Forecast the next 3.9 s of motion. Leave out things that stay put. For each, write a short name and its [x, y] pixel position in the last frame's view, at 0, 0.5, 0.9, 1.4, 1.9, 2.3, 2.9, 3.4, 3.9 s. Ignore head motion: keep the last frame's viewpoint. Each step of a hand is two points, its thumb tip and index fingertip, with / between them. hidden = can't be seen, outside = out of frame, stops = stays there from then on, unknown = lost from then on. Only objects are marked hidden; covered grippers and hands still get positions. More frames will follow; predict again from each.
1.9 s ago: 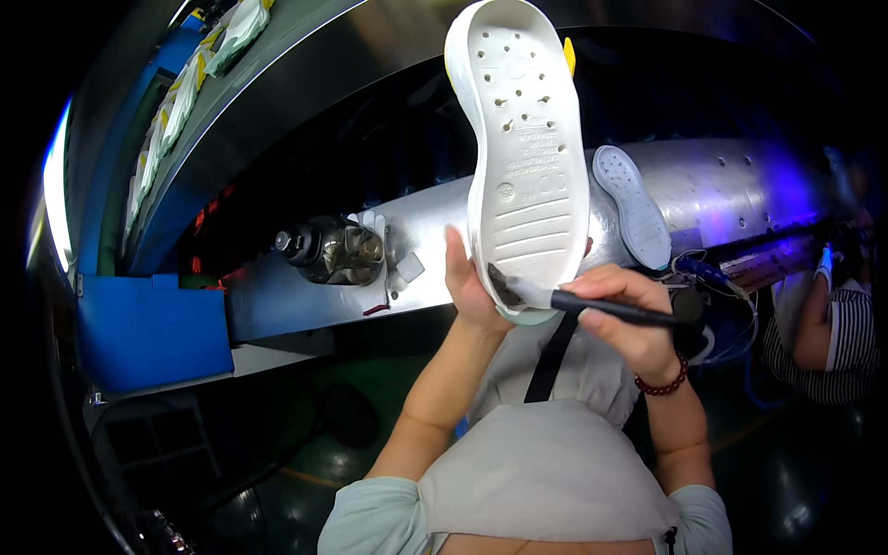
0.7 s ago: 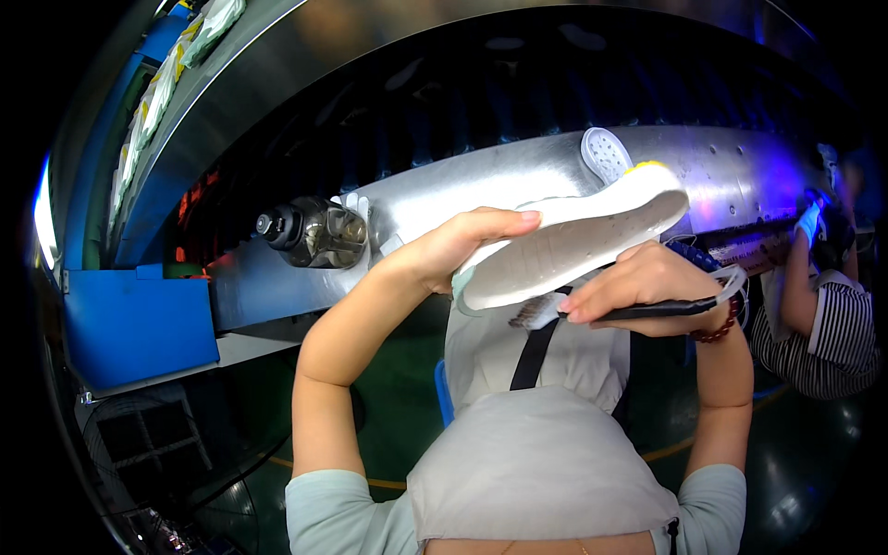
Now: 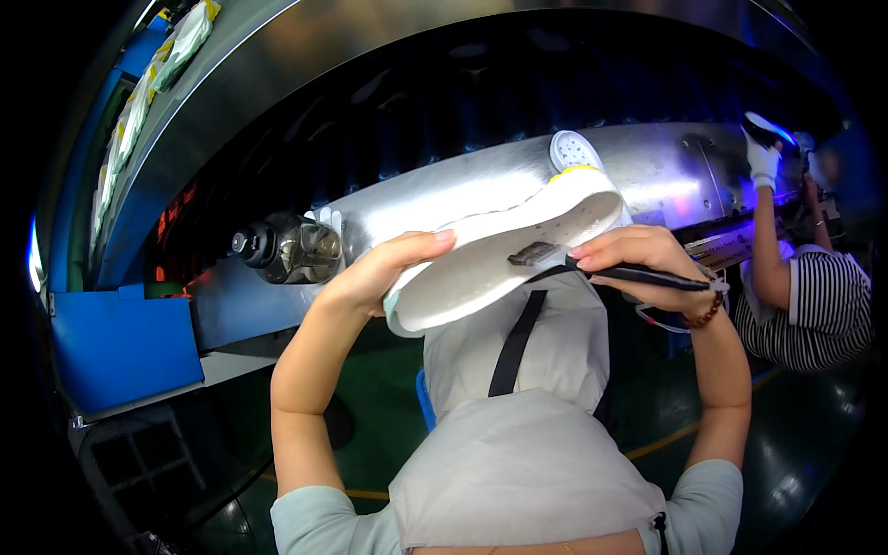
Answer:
black-handled glue brush with hose: [610, 269] [626, 270] [565, 229] [596, 188] [602, 273] [638, 232] [654, 237] [644, 238] [651, 228]
white shoe sole with yellow and green trim: [506, 253] [490, 230] [532, 207] [509, 213] [503, 188] outside stops
left hand: [448, 233]/[463, 255] [424, 233]/[455, 237] [500, 231]/[511, 200] [484, 230]/[488, 207] [431, 217]/[455, 193] [215, 16]/outside unknown
right hand: [597, 289]/[584, 280] [610, 287]/[594, 264] [544, 219]/[538, 234] [593, 165]/[581, 179] [649, 251]/[610, 257] [665, 232]/[643, 229] [664, 233]/[651, 241] [648, 224]/[640, 233] [656, 223]/[655, 232]

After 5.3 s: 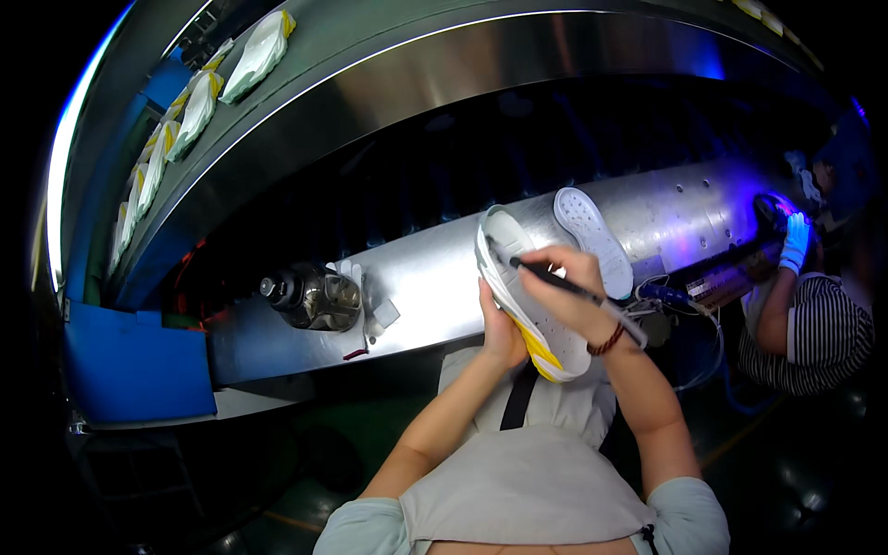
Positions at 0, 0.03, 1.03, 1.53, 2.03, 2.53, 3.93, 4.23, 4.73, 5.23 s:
black-handled glue brush with hose: [548, 277] [545, 287] [590, 302] [593, 325] [564, 345] [590, 309] [617, 337] [616, 311] [563, 305] [588, 358]
white shoe sole with yellow and green trim: [529, 294] [525, 292] [497, 271] [456, 247] [464, 210] [525, 212] [511, 284] [501, 275] [501, 273] [478, 251]
left hand: [471, 280]/[524, 263] [469, 278]/[520, 261] [426, 267]/[503, 232] [373, 261]/[462, 197] [407, 259]/[490, 210] [466, 243]/[518, 225] [442, 266]/[480, 270] [420, 251]/[458, 254] [439, 233]/[503, 209] [405, 229]/[485, 193]
right hand: [532, 274]/[530, 260] [527, 287]/[524, 271] [573, 320]/[563, 302] [588, 343]/[579, 323] [553, 362]/[545, 343] [581, 336]/[570, 314] [603, 355]/[592, 343] [603, 326]/[592, 313] [551, 306]/[546, 292] [572, 364]/[565, 350]

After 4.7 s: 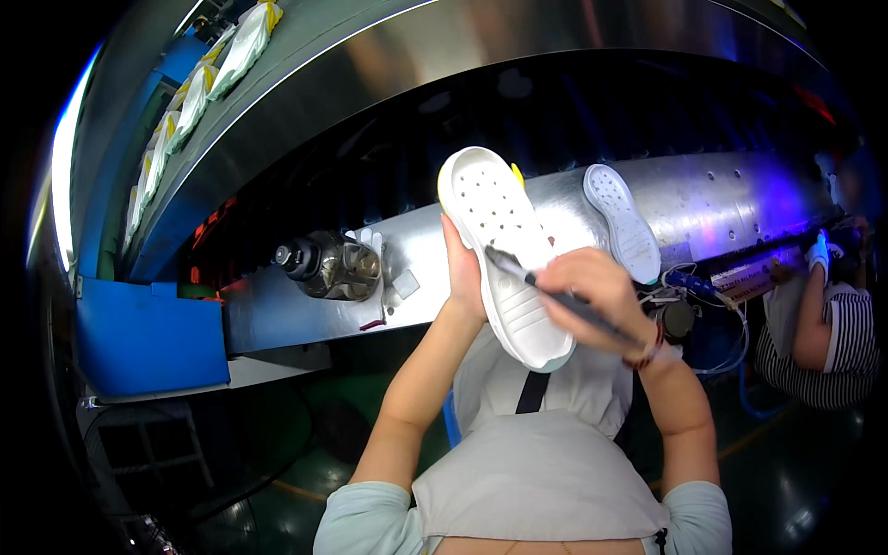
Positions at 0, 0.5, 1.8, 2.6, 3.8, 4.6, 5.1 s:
black-handled glue brush with hose: [566, 298] [584, 361] [604, 293] [630, 334] [667, 265] [597, 246] [612, 217]
white shoe sole with yellow and green trim: [505, 257] [478, 236] [558, 173] [580, 276] [551, 253] [578, 223] [561, 227]
left hand: [443, 211]/[512, 189] [405, 209]/[489, 174] [465, 213]/[527, 187] [547, 245]/[563, 266] [478, 242]/[499, 256] [546, 234]/[557, 251] [529, 230]/[544, 240]
right hand: [553, 298]/[549, 283] [567, 364]/[560, 350] [595, 307]/[590, 292] [615, 343]/[604, 341] [654, 273]/[649, 259] [567, 236]/[567, 254] [601, 194]/[594, 220]

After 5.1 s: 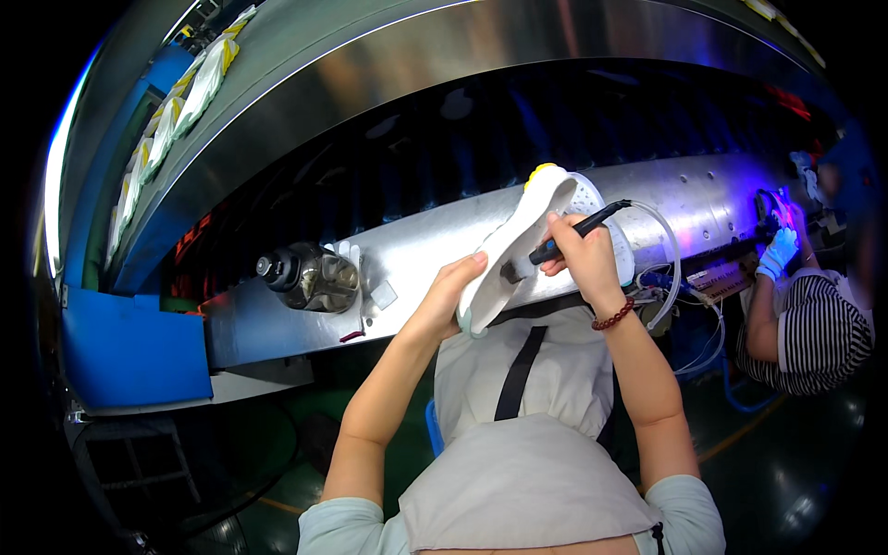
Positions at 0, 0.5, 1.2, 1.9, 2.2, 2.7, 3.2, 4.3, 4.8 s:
black-handled glue brush with hose: [566, 237] [566, 270] [675, 257] [643, 269] [623, 281] [625, 276] [657, 265] [564, 288] [577, 300]
white shoe sole with yellow and green trim: [513, 250] [495, 251] [479, 229] [263, 41] stops
white shoe sole with yellow and green trim: hidden hidden outside outside outside outside outside [531, 277] [539, 298]
left hand: [481, 254]/[499, 261] [461, 252]/[490, 252] [382, 265]/[430, 250] outside outside outside [417, 66]/[423, 54] [483, 257]/[536, 243] [474, 261]/[545, 241]
right hand: [553, 215]/[548, 240] [546, 257]/[536, 255] [704, 256]/[678, 248] [631, 269]/[630, 253] [614, 281]/[614, 269] [612, 273]/[610, 262] [641, 261]/[640, 248] [540, 286]/[538, 269] [554, 311]/[546, 294]

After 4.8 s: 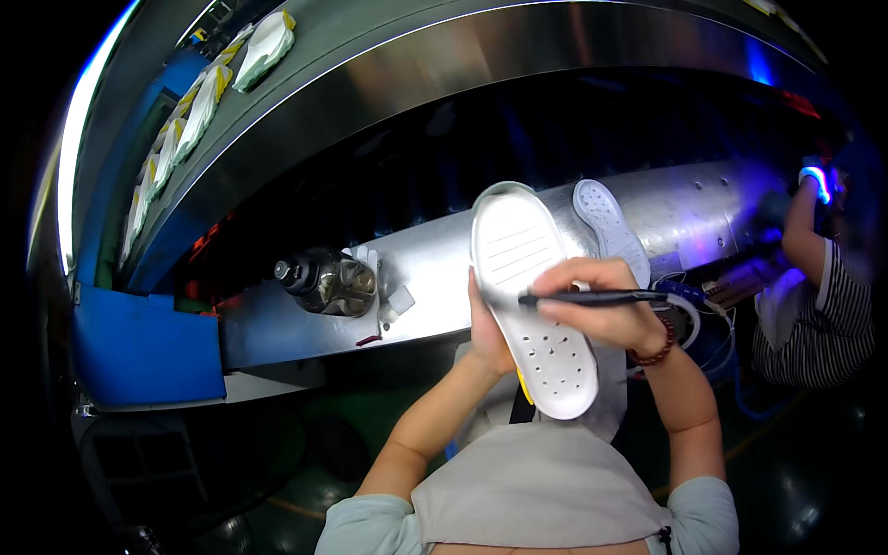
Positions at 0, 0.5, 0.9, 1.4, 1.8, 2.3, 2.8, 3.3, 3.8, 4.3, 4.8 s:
black-handled glue brush with hose: [572, 298] [595, 288] [597, 314] [567, 316] [581, 318] [594, 309] [619, 313] [624, 338] [609, 313] [580, 372] [594, 318]
white shoe sole with yellow and green trim: [531, 298] [497, 248] [463, 223] [471, 193] [481, 184] [552, 226] [545, 290] [519, 286] [477, 258] [482, 253] [468, 238]
left hand: [466, 269]/[537, 245] [420, 249]/[506, 209] [378, 237]/[473, 178] [418, 249]/[500, 198] [420, 235]/[509, 195] [508, 240]/[536, 233] [510, 270]/[534, 281] [459, 266]/[496, 273] [420, 228]/[487, 207] [416, 240]/[491, 218] [391, 231]/[467, 193]
right hand: [549, 311]/[539, 294] [577, 312]/[568, 289] [591, 324]/[580, 308] [552, 332]/[546, 311] [567, 337]/[553, 317] [577, 332]/[561, 313] [605, 337]/[587, 325] [612, 353]/[596, 343] [601, 329]/[594, 307] [569, 365]/[562, 356] [580, 337]/[570, 318]

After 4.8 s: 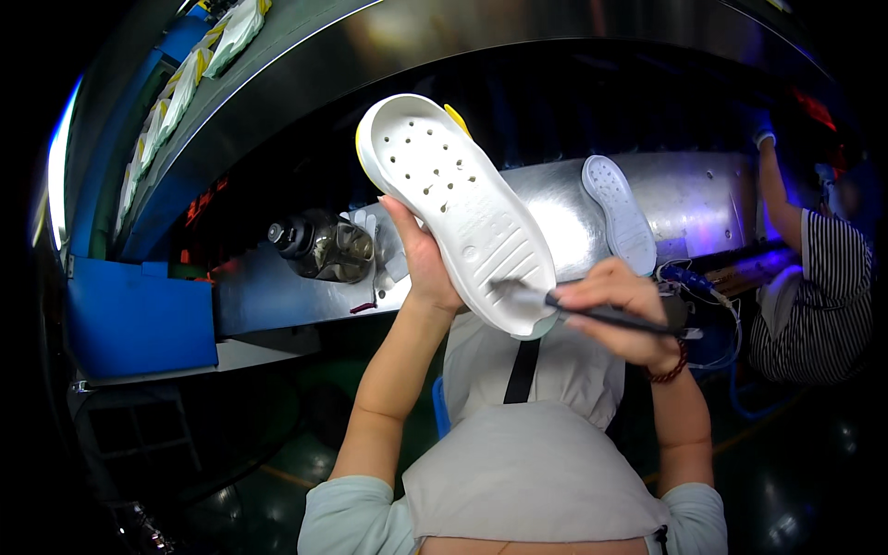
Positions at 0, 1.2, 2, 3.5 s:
black-handled glue brush with hose: [588, 309] [594, 323] [612, 321] [616, 295]
white shoe sole with yellow and green trim: [458, 215] [550, 230] [537, 273] [522, 188]
left hand: [378, 201]/[462, 162] [498, 205]/[544, 212] [513, 238]/[523, 263] [451, 205]/[493, 200]
right hand: [571, 327]/[563, 307] [578, 336]/[567, 323] [606, 328]/[591, 323] [623, 300]/[609, 291]

